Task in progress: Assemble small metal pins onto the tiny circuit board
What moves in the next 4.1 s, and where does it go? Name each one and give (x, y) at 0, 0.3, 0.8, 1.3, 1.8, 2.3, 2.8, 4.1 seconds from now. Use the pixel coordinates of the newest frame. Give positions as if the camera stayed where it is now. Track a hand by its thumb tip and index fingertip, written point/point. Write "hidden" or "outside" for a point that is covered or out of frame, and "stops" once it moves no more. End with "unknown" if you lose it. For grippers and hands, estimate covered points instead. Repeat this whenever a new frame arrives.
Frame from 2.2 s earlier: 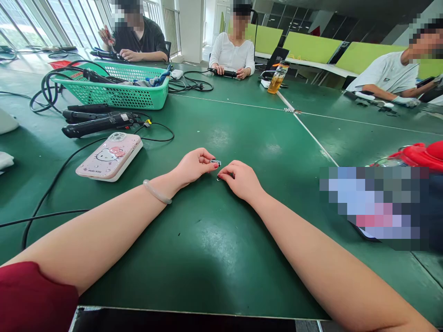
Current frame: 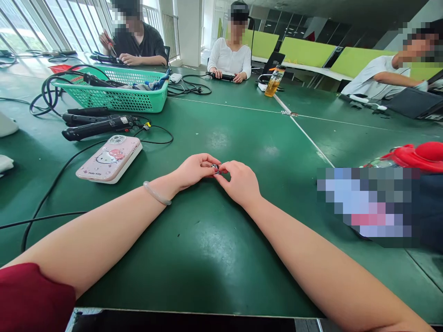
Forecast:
left hand: (220, 171)/(219, 165) (182, 150)/(189, 148) (167, 151)/(166, 149) (195, 154)/(199, 154) (218, 163)/(223, 160) (216, 170)/(224, 160) (219, 175)/(228, 164) (217, 177)/(223, 162)
right hand: (216, 174)/(220, 173) (222, 171)/(222, 171) (226, 171)/(223, 174) (222, 173)/(221, 172) (219, 176)/(217, 175) (223, 171)/(223, 176) stops

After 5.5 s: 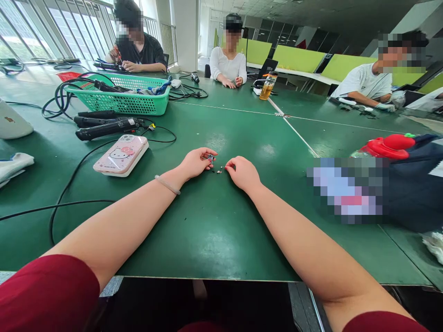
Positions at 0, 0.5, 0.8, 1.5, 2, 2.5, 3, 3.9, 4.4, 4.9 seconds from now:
left hand: (211, 162)/(216, 156) (211, 161)/(217, 157) (214, 162)/(217, 157) (216, 165)/(218, 159) stops
right hand: (227, 167)/(226, 169) (220, 172)/(218, 172) (220, 171)/(221, 173) (223, 171)/(223, 174) (221, 171)/(221, 174) (219, 171)/(220, 173) (221, 168)/(221, 171) (218, 169)/(220, 172) (219, 174)/(219, 177) (218, 175)/(219, 177)

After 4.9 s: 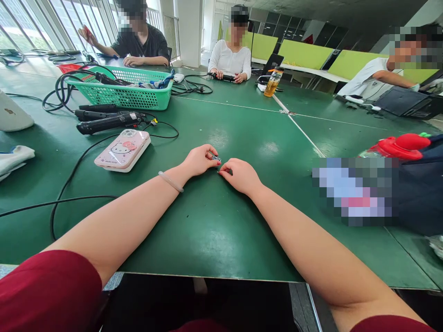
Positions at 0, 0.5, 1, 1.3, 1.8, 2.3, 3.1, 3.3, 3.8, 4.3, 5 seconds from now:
left hand: (220, 164)/(216, 157) (220, 164)/(216, 157) (220, 164)/(216, 157) (220, 164)/(216, 157) (219, 164)/(216, 157) (219, 165)/(216, 157) (219, 164)/(215, 157) (219, 165)/(216, 158) (220, 165)/(215, 158) (225, 174)/(218, 164) (225, 169)/(218, 160)
right hand: (221, 172)/(222, 175) (222, 169)/(221, 172) (223, 171)/(221, 173) (223, 170)/(220, 171) (223, 169)/(221, 173) (223, 170)/(221, 173) (221, 170)/(222, 172) (222, 169)/(223, 172) (222, 168)/(224, 170) (227, 161)/(226, 165) (226, 160)/(224, 163)

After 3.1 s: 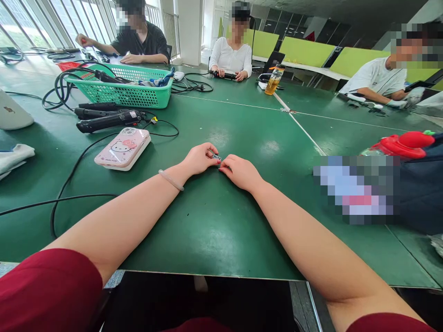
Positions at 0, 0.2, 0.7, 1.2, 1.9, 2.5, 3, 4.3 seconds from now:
left hand: (219, 163)/(216, 156) (219, 163)/(216, 156) (220, 164)/(216, 156) (226, 173)/(218, 163) (225, 168)/(218, 159) (221, 161)/(215, 154) (225, 165)/(214, 155) (225, 160)/(225, 154)
right hand: (221, 169)/(222, 171) (223, 168)/(224, 170) (223, 166)/(224, 169) (227, 160)/(227, 164) (227, 158)/(224, 162) (221, 165)/(221, 169) (226, 159)/(227, 162) (230, 155)/(227, 156)

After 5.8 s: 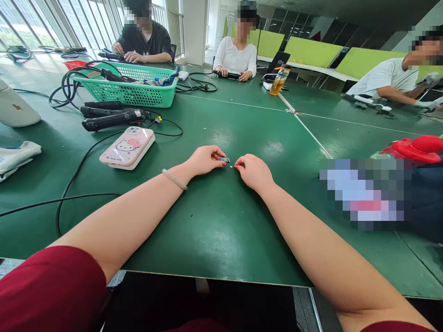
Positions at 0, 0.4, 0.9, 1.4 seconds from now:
right hand: (237, 165)/(236, 169) (238, 160)/(234, 164) (233, 162)/(230, 161) (226, 164)/(231, 166)

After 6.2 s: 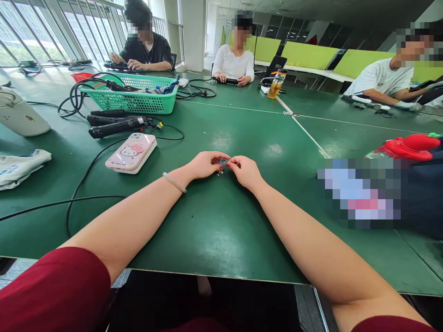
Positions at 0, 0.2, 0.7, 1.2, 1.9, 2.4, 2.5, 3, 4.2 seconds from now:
tiny circuit board: (224, 161) (224, 161) (219, 158) (217, 155) (219, 158) (222, 164) (222, 165) (220, 163) (208, 145)
left hand: (220, 167)/(230, 160) (224, 168)/(231, 159) (218, 163)/(224, 158) (219, 162)/(221, 155) (220, 164)/(224, 157) (224, 173)/(222, 163) (224, 173)/(222, 163) (222, 171)/(220, 162) (212, 151)/(207, 146)
right hand: (228, 163)/(228, 167) (229, 162)/(228, 167) (226, 166)/(226, 169) (224, 172)/(224, 175) (229, 167)/(229, 170) (226, 165)/(225, 168) (225, 166)/(225, 168) (225, 166)/(224, 168) (229, 168)/(226, 171)

